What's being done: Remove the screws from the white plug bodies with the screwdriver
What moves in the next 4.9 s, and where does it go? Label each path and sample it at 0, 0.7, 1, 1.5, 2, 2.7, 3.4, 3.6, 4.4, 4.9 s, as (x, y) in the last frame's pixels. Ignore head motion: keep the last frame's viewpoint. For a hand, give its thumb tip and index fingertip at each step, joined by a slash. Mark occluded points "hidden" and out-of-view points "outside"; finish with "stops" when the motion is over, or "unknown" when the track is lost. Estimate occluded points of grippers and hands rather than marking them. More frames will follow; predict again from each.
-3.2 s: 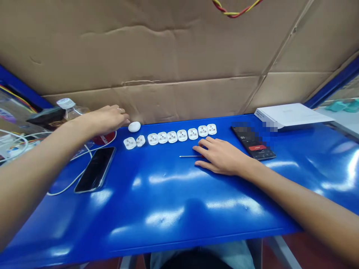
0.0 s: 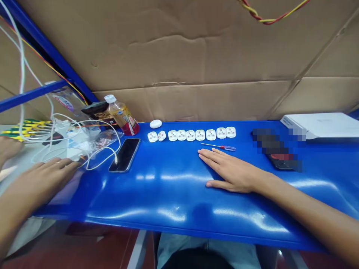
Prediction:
red-handled screwdriver: (220, 147) (220, 147) (220, 147) (220, 147) (220, 147) (220, 147) (218, 145) (216, 144) (212, 153) (211, 154)
white plug body: (153, 137) (153, 137) (153, 137) (153, 137) (153, 137) (154, 136) (167, 153) (190, 154) (192, 156) (193, 156)
white charging cable: (89, 163) (90, 166) (91, 168) (94, 174) stops

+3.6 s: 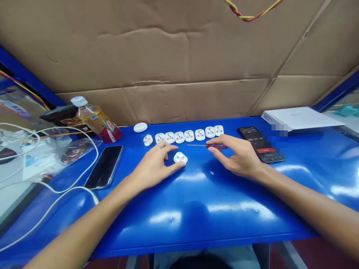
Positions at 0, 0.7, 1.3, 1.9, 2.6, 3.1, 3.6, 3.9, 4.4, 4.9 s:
red-handled screwdriver: (206, 146) (203, 155) (203, 157) (206, 155) (206, 155) (204, 153) (204, 154) (202, 153) (204, 154) (204, 157)
white plug body: (181, 158) (183, 160) (184, 160) (184, 160) (184, 160) (184, 160) (184, 160) (185, 160) (189, 161) (189, 161)
left hand: (185, 164)/(180, 153) (190, 168)/(189, 153) (189, 166)/(185, 144) (141, 122)/(145, 119) (192, 172)/(186, 145) (189, 168)/(189, 154) (191, 167)/(189, 154) (191, 167)/(190, 154) stops
right hand: (210, 149)/(208, 147) (207, 159)/(203, 156) (207, 161)/(203, 158) (208, 160)/(206, 157) (210, 157)/(208, 157) (208, 156)/(205, 155) (207, 158)/(205, 157) (208, 156)/(204, 155) (207, 157)/(201, 150) (207, 156)/(203, 152)

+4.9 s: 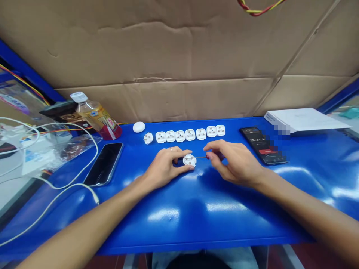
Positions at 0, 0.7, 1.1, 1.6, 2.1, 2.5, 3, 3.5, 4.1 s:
red-handled screwdriver: (206, 157) (204, 152) (200, 152) (204, 155) (202, 155) (203, 154) (202, 155) (205, 153) (206, 144)
left hand: (195, 167)/(194, 154) (191, 164)/(191, 152) (191, 165)/(191, 153) (191, 165)/(191, 153) (191, 166)/(191, 153) (191, 165)/(191, 153) (191, 165)/(191, 153) (191, 165)/(191, 153) (190, 162)/(189, 145)
right hand: (209, 156)/(205, 152) (203, 153)/(200, 147) (203, 154)/(201, 150) (207, 154)/(202, 152) (205, 157)/(201, 152) (205, 157)/(201, 149) (203, 156)/(201, 151) (207, 155)/(203, 152) (207, 147)/(204, 143)

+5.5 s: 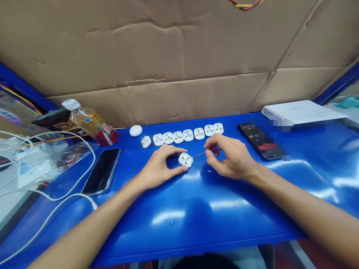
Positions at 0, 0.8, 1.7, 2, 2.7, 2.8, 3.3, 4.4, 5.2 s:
right hand: (208, 152)/(207, 151) (204, 156)/(195, 148) (206, 154)/(201, 145) (205, 157)/(201, 149) (207, 156)/(203, 150) (205, 154)/(203, 149) (207, 154)/(203, 151) (207, 154)/(204, 153) (212, 145)/(207, 143)

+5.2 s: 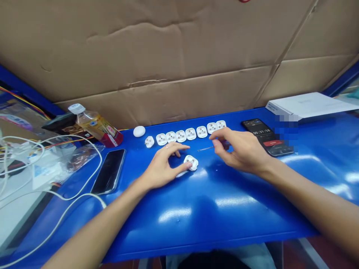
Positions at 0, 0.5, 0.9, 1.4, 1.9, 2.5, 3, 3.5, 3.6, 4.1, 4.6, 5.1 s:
red-handled screwdriver: (214, 146) (204, 145) (205, 143) (216, 152) (213, 157) (206, 163) (208, 162) (206, 162) (207, 162) stops
left hand: (191, 162)/(190, 149) (183, 151)/(191, 152) (183, 150)/(190, 148) (192, 167)/(190, 150) (193, 171)/(192, 156) stops
right hand: (216, 143)/(210, 141) (207, 146)/(201, 145) (209, 145)/(202, 144) (220, 146)/(213, 148) (216, 153)/(208, 154) (204, 159)/(203, 155) (207, 162)/(204, 156) (207, 163)/(201, 159) (209, 163)/(201, 160) (207, 164)/(204, 159) (211, 161)/(203, 157) (209, 161)/(202, 154)

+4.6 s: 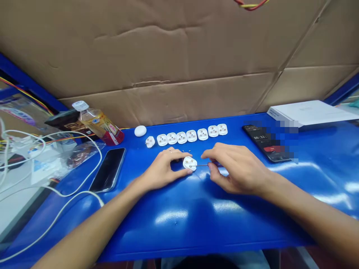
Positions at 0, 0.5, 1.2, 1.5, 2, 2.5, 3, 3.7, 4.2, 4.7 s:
red-handled screwdriver: (209, 164) (209, 163) (208, 163) (208, 163) (209, 161) (209, 158) (204, 148) (207, 145) stops
white plug body: (190, 164) (189, 164) (190, 164) (189, 163) (189, 164) (189, 163) (190, 162) (190, 162) (144, 144) (143, 145)
left hand: (193, 171)/(194, 158) (193, 172)/(194, 158) (193, 172)/(194, 158) (193, 171)/(193, 158) (193, 171)/(193, 157) (191, 170)/(193, 155) (187, 157)/(191, 152) (191, 159)/(185, 156) (149, 140)/(149, 140) (144, 140)/(146, 139)
right hand: (211, 163)/(203, 159) (209, 164)/(202, 156) (210, 165)/(202, 158) (212, 165)/(204, 163) (209, 164)/(206, 160) (213, 160)/(209, 162) (206, 151)/(203, 150) (209, 147)/(205, 145) stops

